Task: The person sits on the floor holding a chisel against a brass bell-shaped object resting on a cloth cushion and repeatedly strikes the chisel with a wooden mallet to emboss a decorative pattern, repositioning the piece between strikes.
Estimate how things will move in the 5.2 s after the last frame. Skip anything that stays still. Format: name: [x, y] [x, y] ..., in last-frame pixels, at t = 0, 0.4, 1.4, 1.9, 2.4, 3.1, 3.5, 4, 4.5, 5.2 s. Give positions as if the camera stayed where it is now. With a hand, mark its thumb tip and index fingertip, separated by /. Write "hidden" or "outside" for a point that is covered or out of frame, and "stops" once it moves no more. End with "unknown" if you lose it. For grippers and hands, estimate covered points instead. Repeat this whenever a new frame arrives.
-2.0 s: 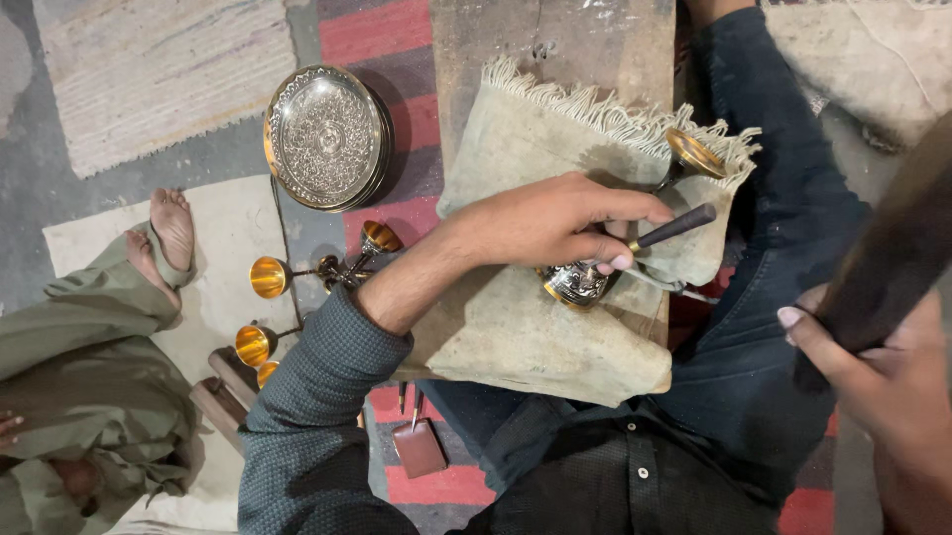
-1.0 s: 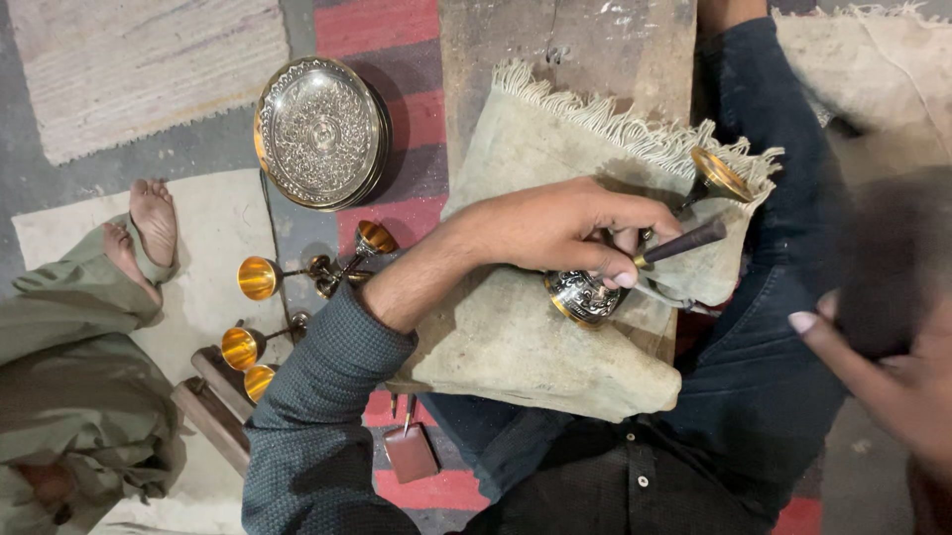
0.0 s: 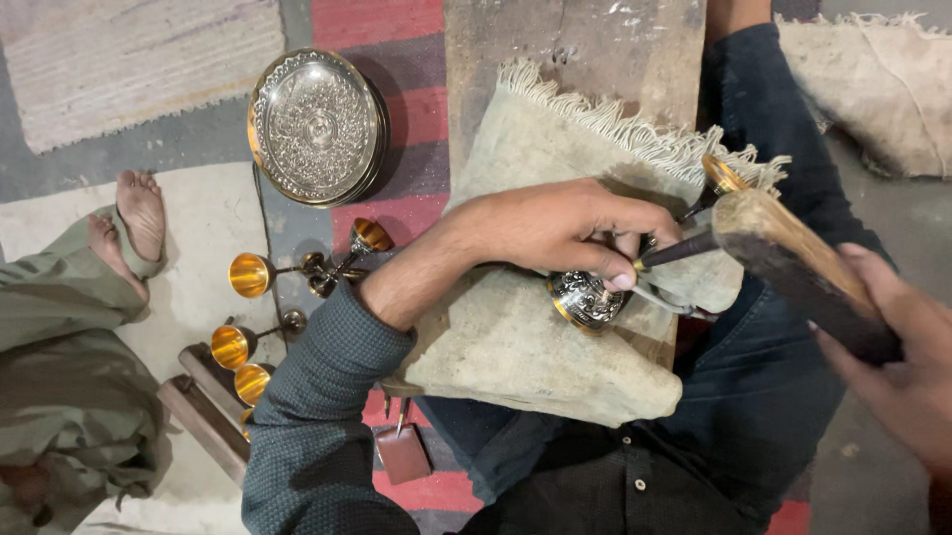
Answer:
dark-handled chisel: [675, 251] [672, 244] [430, 270] [562, 256] [563, 270] [557, 265] [655, 248] [691, 284] [693, 274] [704, 278]
wooden mallet stick: [803, 276] [905, 302] [704, 398] [665, 474] [665, 474] [665, 474] [665, 411] [882, 410] [857, 356] [817, 342]
engraved long-stemmed brass goblet: [592, 296] [592, 296] [592, 296] [597, 281] [604, 273] [659, 227] stops
left hand: [634, 288]/[684, 256] [632, 280]/[678, 241] [451, 300]/[451, 268] [562, 296]/[546, 263] [563, 299]/[555, 256] [558, 316]/[550, 276] [645, 298]/[659, 229] [643, 287]/[703, 267] [646, 284]/[700, 256] [660, 286]/[713, 267]
right hand: [820, 331]/[860, 267] [832, 334]/[859, 318] [712, 417]/[740, 370] [578, 278]/[643, 208] [597, 277]/[653, 206] [622, 332]/[657, 285] [666, 425]/[689, 386] [812, 436]/[834, 414] [745, 370]/[807, 319] [770, 382]/[822, 357]

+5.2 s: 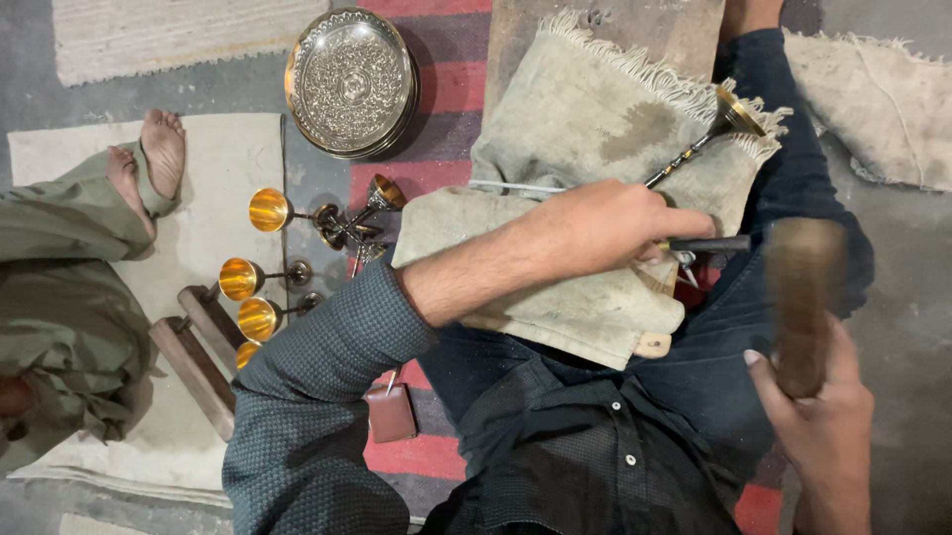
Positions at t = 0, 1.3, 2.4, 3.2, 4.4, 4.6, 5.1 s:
dark-handled chisel: [702, 245] [700, 253] [693, 250] [681, 239] [666, 227] [663, 221] [655, 215]
wooden mallet stick: [800, 305] [787, 308] [857, 332] [883, 316] [916, 233] [926, 227] [821, 244]
left hand: [660, 252]/[711, 234] [659, 268]/[713, 241] [650, 270]/[703, 235] [645, 262]/[694, 219] [631, 252]/[681, 207] [628, 250]/[679, 208] [626, 245]/[673, 201]
right hand: [753, 360]/[802, 337] [761, 353]/[808, 337] [776, 349]/[834, 331] [814, 337]/[852, 318] [854, 320]/[878, 301] [856, 312]/[886, 270] [871, 285]/[876, 250]

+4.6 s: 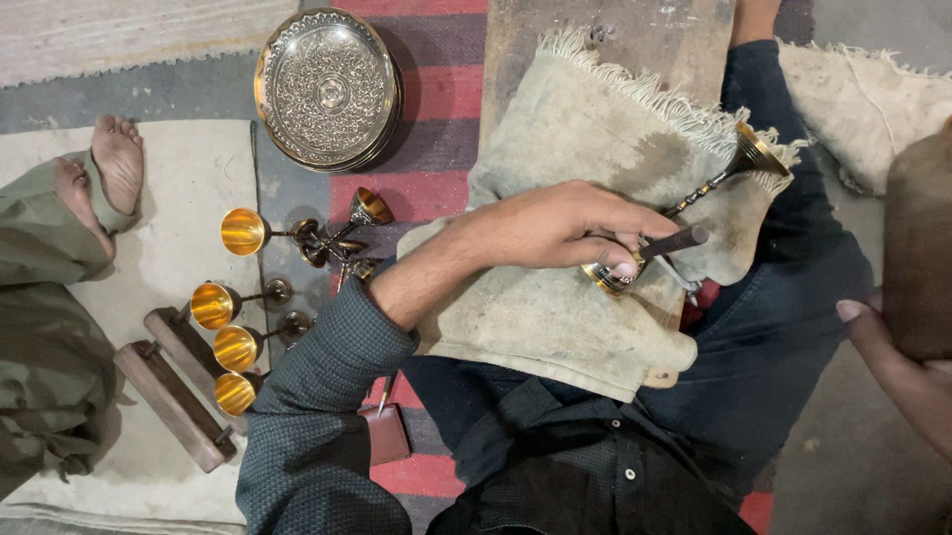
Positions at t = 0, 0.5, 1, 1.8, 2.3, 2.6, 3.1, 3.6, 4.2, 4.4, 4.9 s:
dark-handled chisel: [666, 245] [658, 239] [649, 229] [632, 223] [625, 213] [624, 171] [705, 223] [695, 217] stops
wooden mallet stick: [919, 245] [813, 257] [818, 237] [816, 220] [812, 187] [815, 240] [817, 286] [820, 250] [802, 245] [798, 244] [879, 234]
left hand: [631, 274]/[683, 232] [628, 270]/[676, 225] [623, 266]/[664, 221] [615, 255]/[653, 218] [610, 254]/[640, 219] [621, 218]/[638, 174] [670, 254]/[704, 216] [659, 248]/[695, 204] [662, 249]/[704, 211] [662, 249]/[707, 209] [655, 251]/[711, 213]
right hand: [845, 322]/[872, 280] [856, 292]/[860, 257] [845, 273]/[858, 249] [837, 246]/[849, 217] [827, 225]/[838, 196] [842, 283]/[866, 220] [757, 341]/[792, 315] [768, 316]/[811, 275] [768, 313]/[804, 279] [772, 309]/[814, 276] [773, 302]/[813, 278]

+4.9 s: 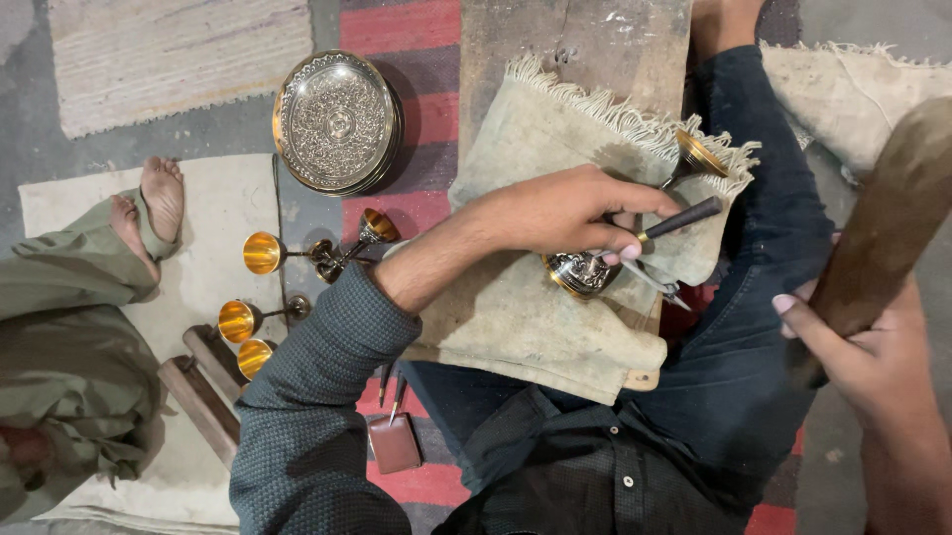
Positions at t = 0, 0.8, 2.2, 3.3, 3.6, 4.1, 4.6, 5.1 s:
dark-handled chisel: [678, 220] [674, 217] [669, 214] [655, 215] [605, 156] [536, 216] [577, 222] [575, 232]
wooden mallet stick: [881, 230] [819, 228] [895, 235] [895, 244] [918, 311] [704, 375] [675, 396] [675, 396]
left hand: [638, 256]/[691, 217] [634, 253]/[686, 216] [633, 251]/[682, 216] [621, 248]/[672, 211] [583, 192]/[603, 152] [532, 257]/[532, 229] [546, 255]/[552, 228] [548, 261]/[556, 231]
right hand: [775, 305]/[817, 278] [786, 301]/[819, 266] [801, 283]/[840, 268] [814, 292]/[844, 272] [827, 365]/[876, 349] [707, 354]/[733, 316] [577, 277]/[646, 185] [581, 276]/[650, 188]

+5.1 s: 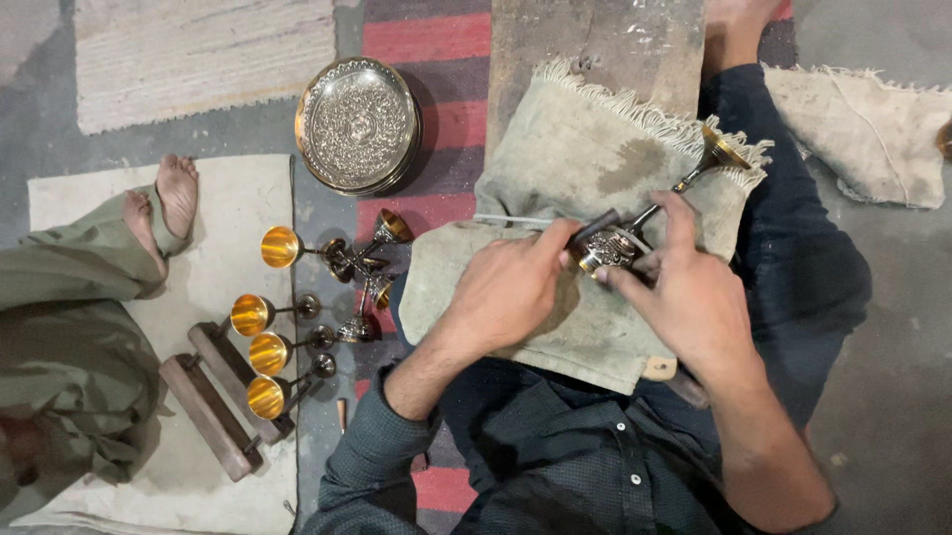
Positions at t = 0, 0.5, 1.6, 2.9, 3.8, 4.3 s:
dark-handled chisel: [592, 229] [577, 218] [686, 265] [695, 268] [690, 269] [686, 266]
wooden mallet stick: [689, 391] [689, 391] [884, 363] [846, 315] [795, 308] [895, 307]
engraved long-stemmed brass goblet: [608, 251] [621, 271] stops
left hand: [565, 256]/[573, 228] [580, 261]/[577, 214] [642, 277]/[698, 250] [657, 288]/[708, 254] [654, 289]/[708, 252] [648, 287]/[700, 247]
right hand: [595, 274]/[662, 191] [695, 368]/[723, 360] [799, 362]/[861, 350] [781, 350]/[841, 330] [801, 351]/[853, 330] [822, 361]/[833, 320]

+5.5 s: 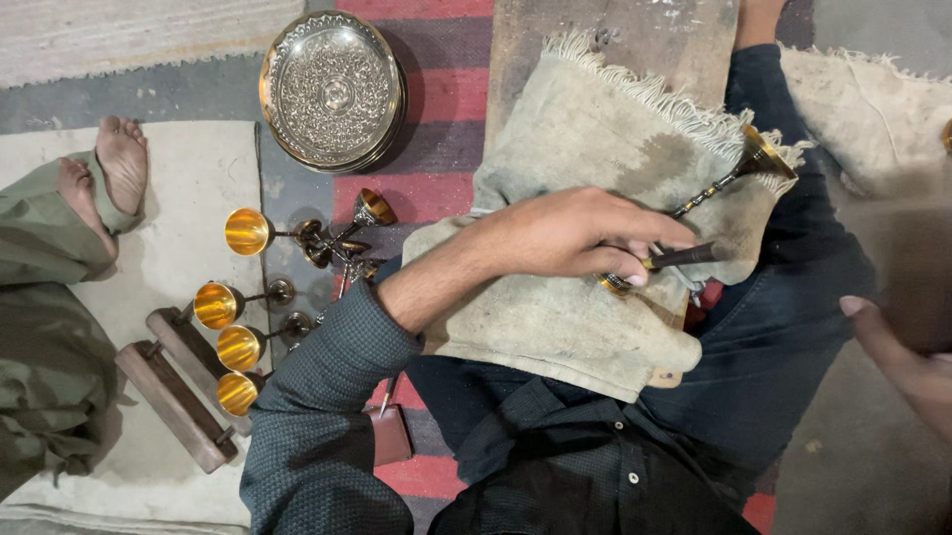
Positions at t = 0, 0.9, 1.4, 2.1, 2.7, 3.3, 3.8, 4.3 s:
dark-handled chisel: [678, 257] [670, 236] [660, 230] [650, 222] [646, 215] [617, 170] [714, 223] [708, 221]
wooden mallet stick: [907, 267] [863, 242] [828, 230] [848, 183] [813, 197] [853, 232] [868, 321] [795, 247]
left hand: [642, 284]/[694, 234] [633, 270]/[681, 220] [631, 265]/[673, 212] [625, 263]/[667, 212] [623, 253]/[664, 207] [614, 219]/[623, 184] [670, 256]/[724, 211] [667, 251]/[721, 208]
right hand: [842, 317]/[870, 310] [851, 296]/[863, 254] [835, 253]/[843, 237] [826, 222]/[836, 227] [831, 226]/[834, 209] [835, 281]/[860, 244] [768, 345]/[807, 336] [791, 296]/[826, 268]

